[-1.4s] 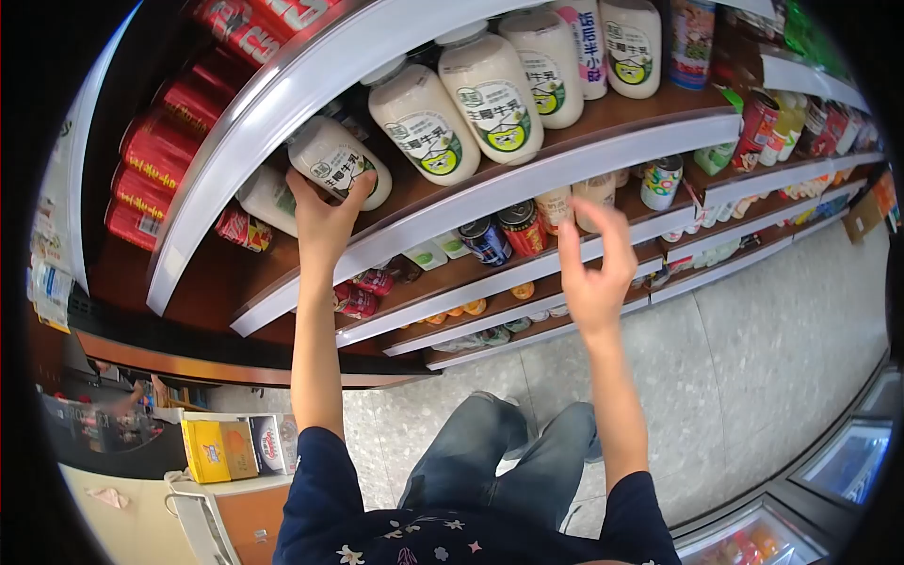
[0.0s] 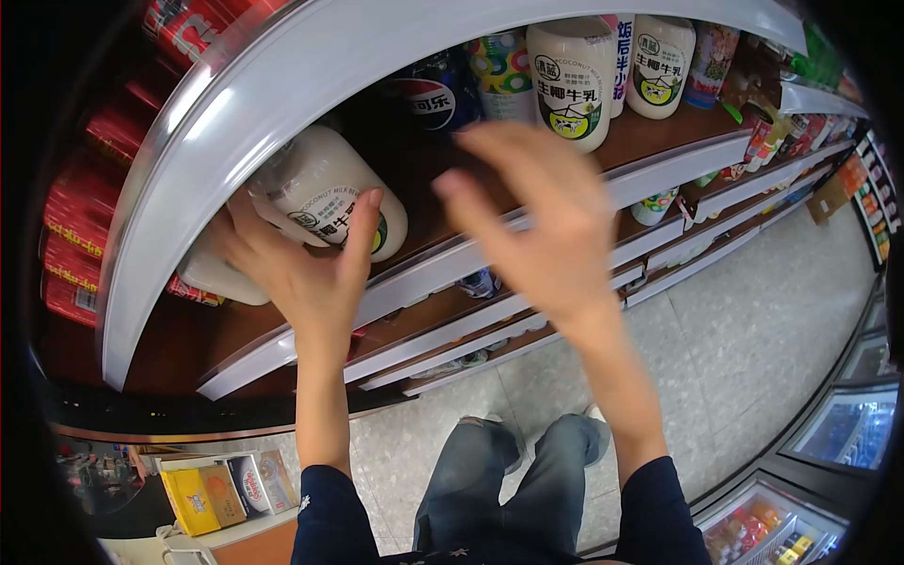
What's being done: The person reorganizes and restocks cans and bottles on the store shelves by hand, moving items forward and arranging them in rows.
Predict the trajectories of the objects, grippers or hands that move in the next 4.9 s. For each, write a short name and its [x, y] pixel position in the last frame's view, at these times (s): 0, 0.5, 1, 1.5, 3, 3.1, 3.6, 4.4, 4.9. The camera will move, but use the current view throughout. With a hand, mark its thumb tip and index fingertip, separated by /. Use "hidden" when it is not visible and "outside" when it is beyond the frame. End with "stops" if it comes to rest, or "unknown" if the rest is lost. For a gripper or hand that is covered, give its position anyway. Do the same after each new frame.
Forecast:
colorful patterned can: [501, 78] [539, 57] [571, 214] hidden [68, 322] [70, 318] [78, 311] [70, 322] [70, 322]
white coconut milk bottle: [333, 195] [344, 210] stops
white coconut milk bottle: [572, 81] [631, 80] [653, 97] stops
left hand: [377, 199]/[250, 170] [549, 83]/[509, 24] [571, 276]/[544, 295] unknown
right hand: [446, 195]/[491, 125] [600, 113]/[669, 67] [681, 216]/[740, 188] [420, 538]/[412, 532] [381, 548]/[378, 537] [397, 545]/[394, 534] [439, 527]/[438, 519] [507, 294]/[521, 253] [509, 271]/[509, 239]

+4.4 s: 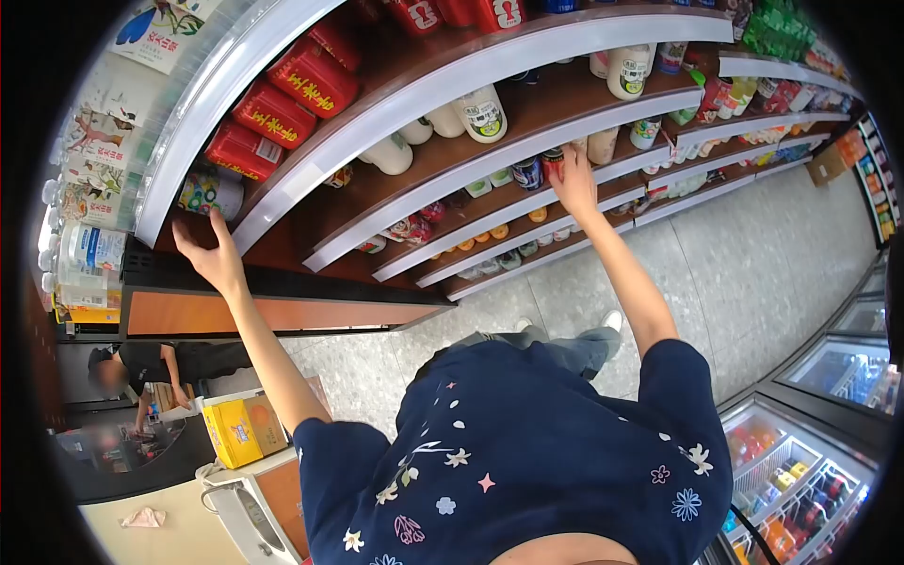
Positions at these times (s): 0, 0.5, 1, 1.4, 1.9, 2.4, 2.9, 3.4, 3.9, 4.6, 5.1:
red can with yellow lettering: [552, 164] [551, 169] [562, 207] [482, 226] [385, 34] [369, 35] [358, 39] hidden hidden hidden hidden
green and white can: [644, 133] [644, 133] [644, 133] [644, 133] [644, 133] [644, 133] [644, 133] [644, 133] [644, 133] [643, 131] [656, 150]
left hand: [214, 209]/[177, 219] [250, 251]/[220, 246] [403, 246]/[392, 223] [507, 251]/[442, 181] [422, 43]/[328, 36] [405, 24]/[332, 39] [392, 29]/[314, 41] [371, 34]/[342, 31] [353, 32]/[330, 14] [511, 201]/[504, 194] [533, 269]/[520, 257]
right hand: [553, 171]/[561, 148] [550, 165]/[550, 146] [553, 224]/[578, 212] [479, 278]/[511, 245] [573, 274]/[573, 260] [598, 278]/[593, 268] [616, 280]/[613, 272] [624, 286]/[620, 278] [619, 286]/[615, 281] [649, 139]/[660, 118] [663, 155]/[680, 136]

